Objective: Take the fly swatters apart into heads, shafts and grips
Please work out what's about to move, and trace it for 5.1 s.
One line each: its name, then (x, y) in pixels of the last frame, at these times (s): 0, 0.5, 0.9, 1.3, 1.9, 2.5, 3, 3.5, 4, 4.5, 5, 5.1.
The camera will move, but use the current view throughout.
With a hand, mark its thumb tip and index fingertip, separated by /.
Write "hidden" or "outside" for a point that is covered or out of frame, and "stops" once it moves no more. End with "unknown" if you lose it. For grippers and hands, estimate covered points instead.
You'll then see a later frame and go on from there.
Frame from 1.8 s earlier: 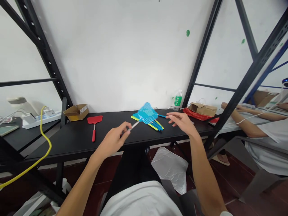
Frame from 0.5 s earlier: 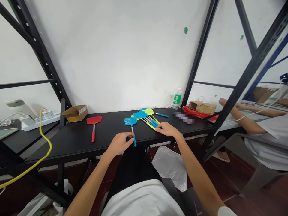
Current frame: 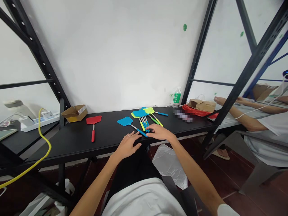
blue fly swatter: (132, 125) (131, 125) (137, 122) (138, 121) (133, 125) stops
right hand: (147, 134)/(145, 129) (143, 131)/(141, 127) (151, 127)/(149, 124) (151, 128)/(151, 122) (149, 129)/(146, 127) (149, 129)/(149, 122) stops

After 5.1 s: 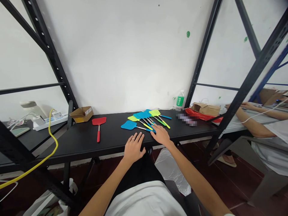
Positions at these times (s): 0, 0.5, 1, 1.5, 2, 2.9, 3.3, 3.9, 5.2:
red fly swatter: (99, 128) (99, 128) (99, 128) (99, 128) (99, 128) (107, 126) (115, 129) (108, 124) (152, 129)
left hand: (143, 147)/(145, 135) (143, 147)/(145, 135) (143, 146)/(144, 135) (143, 146)/(144, 135) (143, 147)/(144, 135) (107, 135)/(109, 132) (106, 135)/(107, 131) (104, 133)/(102, 133) (141, 136)/(143, 134)
right hand: (151, 131)/(151, 126) (153, 131)/(152, 126) (153, 130)/(153, 127) (153, 130)/(153, 126) (153, 130)/(152, 127) (153, 131)/(152, 127) (153, 131)/(152, 127) (153, 131)/(152, 127) (151, 122)/(155, 132)

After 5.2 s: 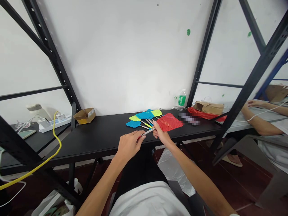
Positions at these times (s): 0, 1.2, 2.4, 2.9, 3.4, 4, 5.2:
red fly swatter: (153, 129) (157, 128) (157, 125) (158, 129) (156, 136) (162, 135) (159, 131)
left hand: (143, 136)/(144, 134) (144, 138)/(143, 139) (134, 137)/(132, 147) (135, 138)/(134, 138) (148, 141)/(147, 143) (146, 142)/(143, 150) (133, 140)/(128, 147)
right hand: (152, 122)/(156, 132) (157, 118)/(163, 126) (167, 113)/(172, 122) (156, 118)/(159, 133) (146, 131)/(154, 147) (149, 136)/(156, 148) (162, 127)/(164, 136)

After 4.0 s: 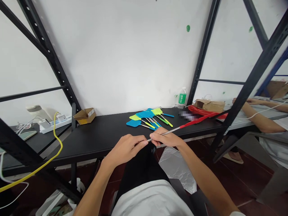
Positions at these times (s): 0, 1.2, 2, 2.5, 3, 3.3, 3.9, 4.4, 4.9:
red fly swatter: (163, 134) (159, 130) (164, 134) (165, 132) (162, 129) (158, 129) (155, 127) (153, 118) (150, 122)
left hand: (147, 141)/(144, 149) (134, 140)/(129, 147) (144, 141)/(142, 147) (141, 141)/(138, 147) (129, 141)/(124, 148) (119, 144)/(108, 150) (115, 140)/(114, 140) (125, 131)/(127, 134) (103, 117)/(104, 135)
right hand: (150, 135)/(157, 147) (163, 126)/(165, 135) (147, 134)/(150, 148) (153, 132)/(154, 144) (164, 124)/(164, 135) (172, 120)/(172, 131) (173, 117)/(172, 126) (176, 113)/(175, 123) (175, 115)/(174, 126)

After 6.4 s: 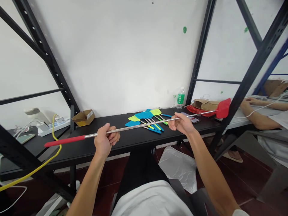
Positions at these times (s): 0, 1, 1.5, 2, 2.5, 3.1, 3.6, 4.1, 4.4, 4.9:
red fly swatter: (146, 125) (144, 125) (141, 127) (141, 127) (141, 130) (123, 127) (135, 130) (126, 130) (107, 127) (122, 131)
left hand: (110, 123)/(109, 139) (109, 123)/(113, 142) (111, 123)/(116, 142) (113, 124)/(118, 143) (113, 124)/(115, 143) (91, 122)/(98, 139) (119, 126)/(124, 144) (111, 124)/(113, 141) (95, 122)/(96, 139) (107, 124)/(107, 141)
right hand: (174, 112)/(174, 126) (172, 113)/(172, 127) (166, 115)/(167, 130) (165, 114)/(163, 132) (163, 119)/(155, 131) (185, 105)/(179, 113) (176, 109)/(168, 123) (153, 129)/(151, 133) (174, 114)/(166, 111) (177, 127)/(168, 123)

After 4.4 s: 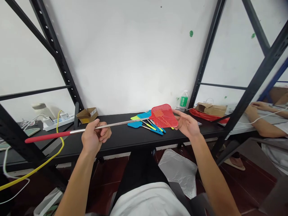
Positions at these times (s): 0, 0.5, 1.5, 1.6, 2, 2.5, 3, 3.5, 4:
red fly swatter: (112, 125) (127, 130) (125, 132) (126, 132) (127, 133) (127, 133) (127, 133) (137, 129) (150, 138)
left hand: (101, 119)/(102, 136) (113, 121)/(112, 139) (111, 122)/(109, 140) (112, 123)/(111, 141) (116, 124)/(116, 142) (118, 124)/(118, 143) (114, 122)/(120, 138) (90, 120)/(88, 120) (116, 148)/(116, 149)
right hand: (178, 115)/(170, 113) (181, 128)/(172, 124) (174, 131)/(169, 128) (173, 132)/(169, 129) (172, 131)/(167, 128) (169, 132)/(163, 127) (169, 134)/(163, 132) (185, 131)/(177, 128) (190, 130)/(181, 128)

